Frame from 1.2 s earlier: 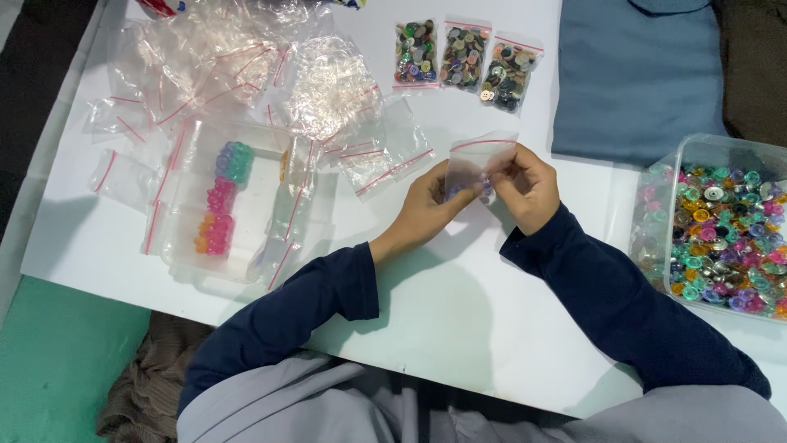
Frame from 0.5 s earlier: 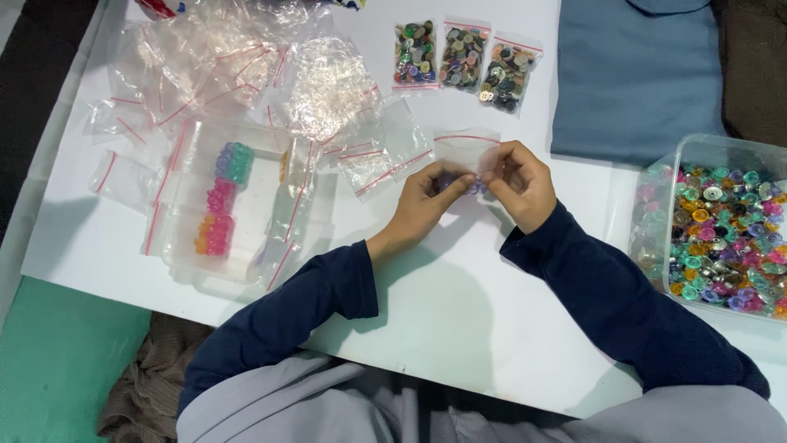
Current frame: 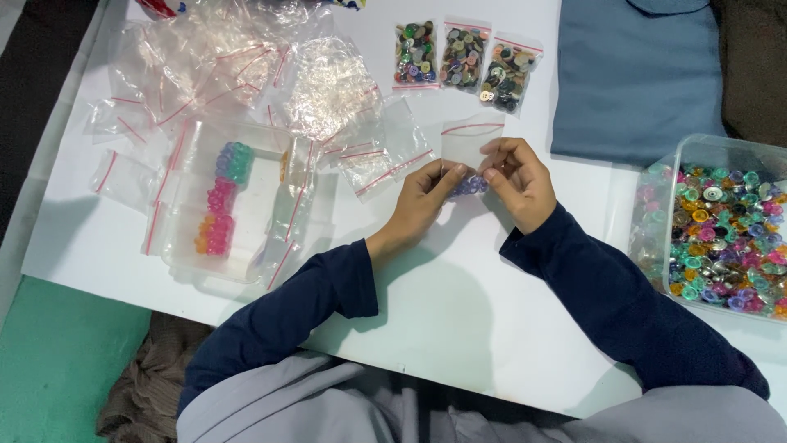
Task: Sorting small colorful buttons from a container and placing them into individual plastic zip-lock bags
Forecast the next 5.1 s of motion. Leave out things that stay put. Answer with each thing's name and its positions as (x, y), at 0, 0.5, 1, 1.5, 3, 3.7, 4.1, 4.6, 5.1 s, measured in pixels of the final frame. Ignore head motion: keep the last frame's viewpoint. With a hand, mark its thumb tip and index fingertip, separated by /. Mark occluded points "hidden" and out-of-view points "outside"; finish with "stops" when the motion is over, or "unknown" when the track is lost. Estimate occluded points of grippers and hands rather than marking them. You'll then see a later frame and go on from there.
clear zip-lock bag of purple buttons: (471, 158) (471, 156) (484, 152) (489, 165) (471, 198) (471, 204) (470, 201) (439, 203) (207, 184)
left hand: (467, 165)/(474, 170) (464, 169)/(471, 175) (469, 169)/(475, 166) (463, 181)/(467, 157) (460, 169)/(461, 178) (464, 173)/(463, 178) (452, 173)/(460, 178) (394, 203)/(398, 195) (200, 206)/(196, 210)
right hand: (486, 168)/(484, 150) (481, 175)/(476, 159) (494, 166)/(496, 146) (475, 185)/(474, 160) (491, 163)/(467, 182) (475, 173)/(469, 188) (490, 167)/(468, 185) (448, 218)/(449, 212) (227, 192)/(229, 179)

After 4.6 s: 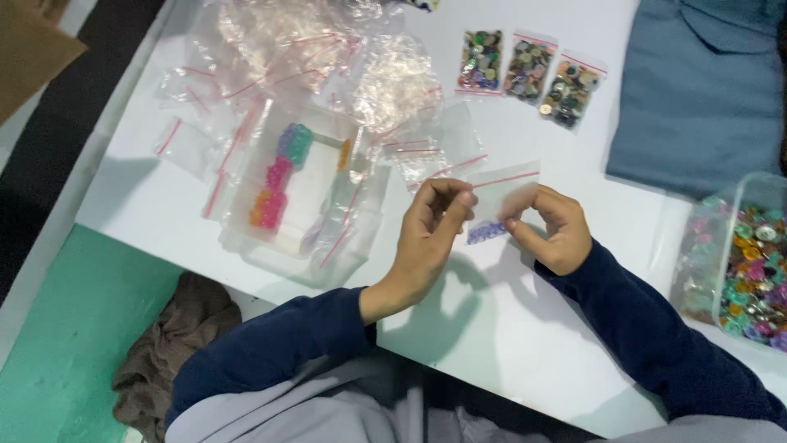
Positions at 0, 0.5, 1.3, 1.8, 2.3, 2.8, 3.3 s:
clear zip-lock bag of purple buttons: (502, 204) (294, 154) (258, 183) (266, 177) (276, 172) stops
left hand: (465, 197)/(466, 191) (284, 175)/(277, 179) (234, 175)/(228, 173) (241, 160)/(224, 155) (268, 171)/(259, 174) (275, 182)/(244, 144) (266, 184)/(245, 143)
right hand: (504, 220)/(505, 215) (313, 165)/(316, 152) (304, 176)/(297, 158) (318, 215)/(311, 201) (333, 217)/(320, 196) (330, 218)/(311, 196) (312, 187)/(311, 183)

